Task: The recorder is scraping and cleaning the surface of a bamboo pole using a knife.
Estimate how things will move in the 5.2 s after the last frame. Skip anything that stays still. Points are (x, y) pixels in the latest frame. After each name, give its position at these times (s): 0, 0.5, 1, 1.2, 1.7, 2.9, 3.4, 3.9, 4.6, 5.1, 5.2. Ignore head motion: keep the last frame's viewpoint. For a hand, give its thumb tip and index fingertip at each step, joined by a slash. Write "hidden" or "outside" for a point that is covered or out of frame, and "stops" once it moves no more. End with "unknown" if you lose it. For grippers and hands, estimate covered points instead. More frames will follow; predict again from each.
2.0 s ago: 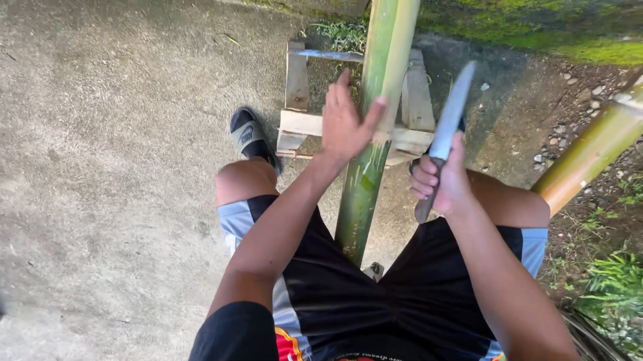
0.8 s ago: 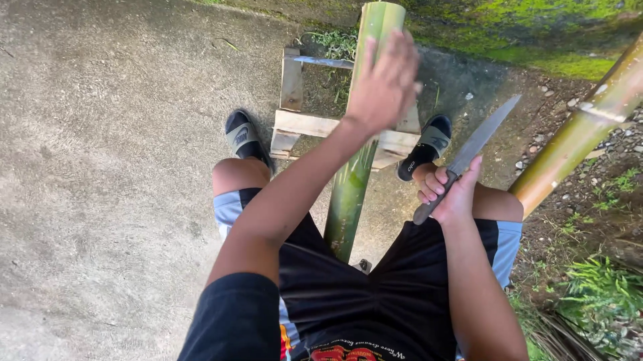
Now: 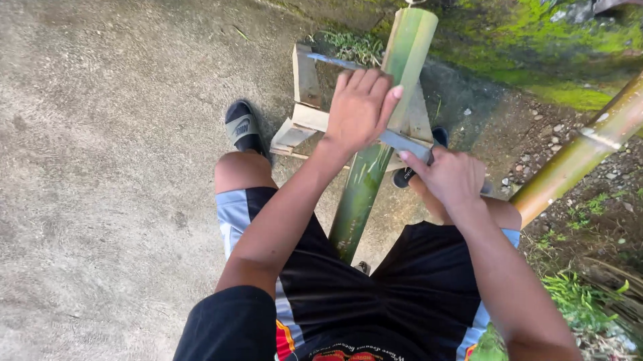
knife with dark handle: (417, 151) (418, 148) (420, 146) (421, 143) (418, 140) (422, 137) (418, 138) (421, 136) (418, 143) (418, 136) (420, 130)
left hand: (396, 92)/(387, 86) (386, 104)/(378, 84) (386, 100)/(379, 79) (388, 93)/(381, 78) (390, 94)/(381, 77) (392, 88)/(382, 66) (392, 90)/(381, 68) (393, 88)/(383, 65) (392, 95)/(382, 69) (393, 90)/(382, 65) (396, 79)/(384, 54)
right hand: (404, 157)/(436, 169) (398, 156)/(437, 160) (400, 154)/(435, 158) (401, 151)/(435, 157) (399, 151)/(434, 159) (399, 146)/(433, 151) (399, 147)/(433, 154) (399, 144)/(435, 149) (398, 148)/(434, 156) (398, 143)/(432, 151) (399, 139)/(433, 150)

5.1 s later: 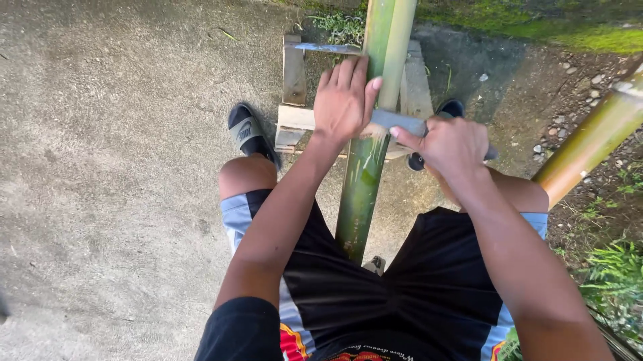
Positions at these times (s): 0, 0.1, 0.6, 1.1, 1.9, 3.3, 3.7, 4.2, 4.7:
knife with dark handle: (412, 125) (414, 118) (420, 114) (418, 108) (421, 60) (417, 0) (479, 140) (449, 159) (445, 131)
left hand: (377, 80)/(363, 54) (379, 67)/(364, 42) (378, 61)/(365, 36) (380, 55)/(366, 33) outside unknown
right hand: (392, 135)/(433, 138) (393, 130)/(434, 136) (395, 124)/(436, 128) (395, 116)/(433, 120) (400, 73)/(442, 84) (433, 24)/(454, 48) (484, 134)/(472, 171) (433, 169)/(438, 189) (429, 146)/(445, 161)

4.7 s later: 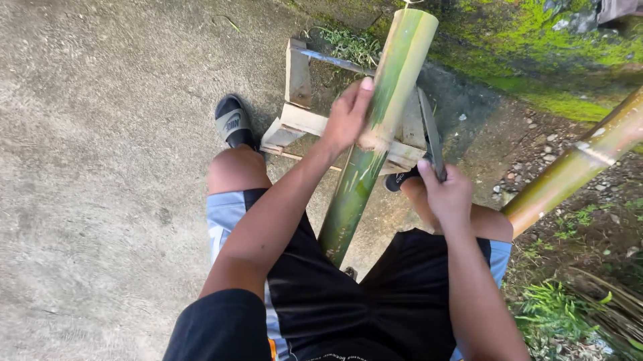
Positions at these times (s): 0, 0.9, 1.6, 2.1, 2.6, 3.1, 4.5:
knife with dark handle: (436, 152) (433, 56) (412, 147) (409, 153) (410, 150) (410, 148) (419, 109)
left hand: (370, 85)/(366, 83) (399, 37)/(392, 39) (380, 119)/(369, 100) (374, 138)/(372, 119) (373, 136)/(371, 118) (374, 134)/(374, 119) (382, 95)/(384, 99)
right hand: (421, 164)/(431, 181) (422, 66)/(458, 87) (401, 153)/(430, 169) (395, 159)/(429, 170) (395, 157)/(430, 168) (395, 155)/(431, 167) (406, 122)/(442, 136)

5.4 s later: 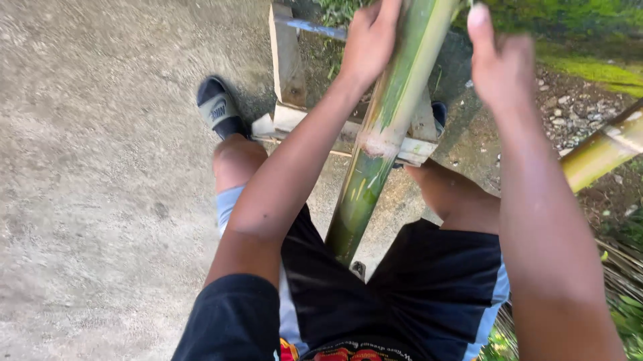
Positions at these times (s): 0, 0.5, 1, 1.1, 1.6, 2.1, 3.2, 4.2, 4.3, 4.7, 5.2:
knife with dark handle: (472, 3) (429, 142) (434, 134) (434, 133) (451, 87) (449, 76) (445, 111) (487, 164) (478, 163) (498, 150) (526, 118)
left hand: outside/(398, 19) (391, 133)/(388, 110) (392, 122)/(390, 105) (394, 121)/(391, 105) (412, 70)/(405, 72) (412, 69)/(396, 44) (414, 96)/(397, 68) (383, 73)/(370, 91) (384, 77)/(369, 94) (385, 83)/(374, 91) (383, 83)/(375, 85)
right hand: (475, 26)/(481, 71) (415, 151)/(449, 161) (418, 143)/(456, 150) (418, 142)/(456, 150) (436, 101)/(474, 120) (445, 95)/(479, 120) (431, 122)/(467, 141) (498, 153)/(494, 184) (489, 161)/(486, 192) (486, 170)/(504, 178) (528, 148)/(548, 156)

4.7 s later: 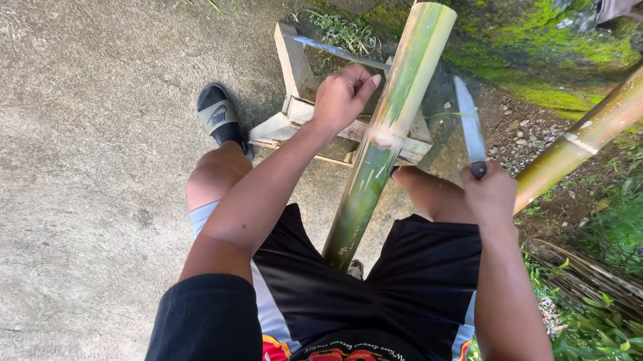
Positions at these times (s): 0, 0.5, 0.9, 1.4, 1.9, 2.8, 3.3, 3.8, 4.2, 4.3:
knife with dark handle: (475, 148) (499, 120) (469, 151) (422, 149) (417, 148) (420, 143) (421, 138) stops
left hand: (377, 80)/(366, 87) (375, 79)/(368, 82) (369, 76)/(368, 79) (374, 105)/(373, 102) (379, 122)/(372, 105) (384, 124)/(385, 114) (384, 122)/(384, 112) stops
right hand: (465, 167)/(480, 175) (502, 146)/(518, 153) (452, 163)/(463, 174) (412, 163)/(438, 173) (408, 159)/(440, 173) (410, 154)/(444, 166) (411, 151)/(444, 164) stops

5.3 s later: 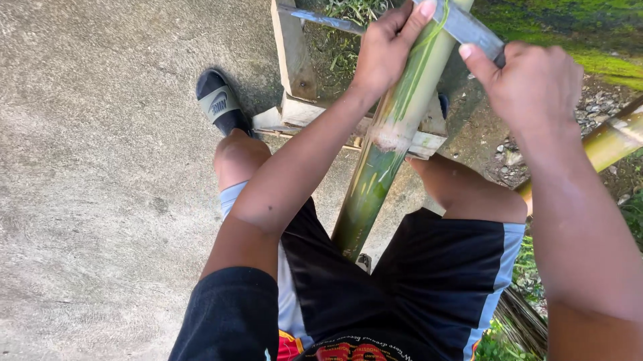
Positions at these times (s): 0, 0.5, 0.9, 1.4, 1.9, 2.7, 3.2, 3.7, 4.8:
knife with dark handle: (479, 36) (483, 19) (505, 42) (455, 141) (441, 144) (435, 150) (436, 149) (434, 147) (485, 37)
left hand: (427, 10)/(423, 10) outside/(415, 11) outside/(407, 15) (370, 48)/(368, 45) (353, 115)/(374, 96) (393, 132)/(394, 118) (394, 130)/(395, 115) (392, 128)/(391, 111) (431, 6)/(425, 5)
right hand: (465, 62)/(507, 82) (470, 43)/(506, 64) (509, 47)/(497, 100) (474, 158)/(454, 189) (436, 156)/(454, 177) (424, 165)/(460, 178) (425, 161)/(460, 175) (422, 161)/(460, 175) (475, 63)/(510, 85)

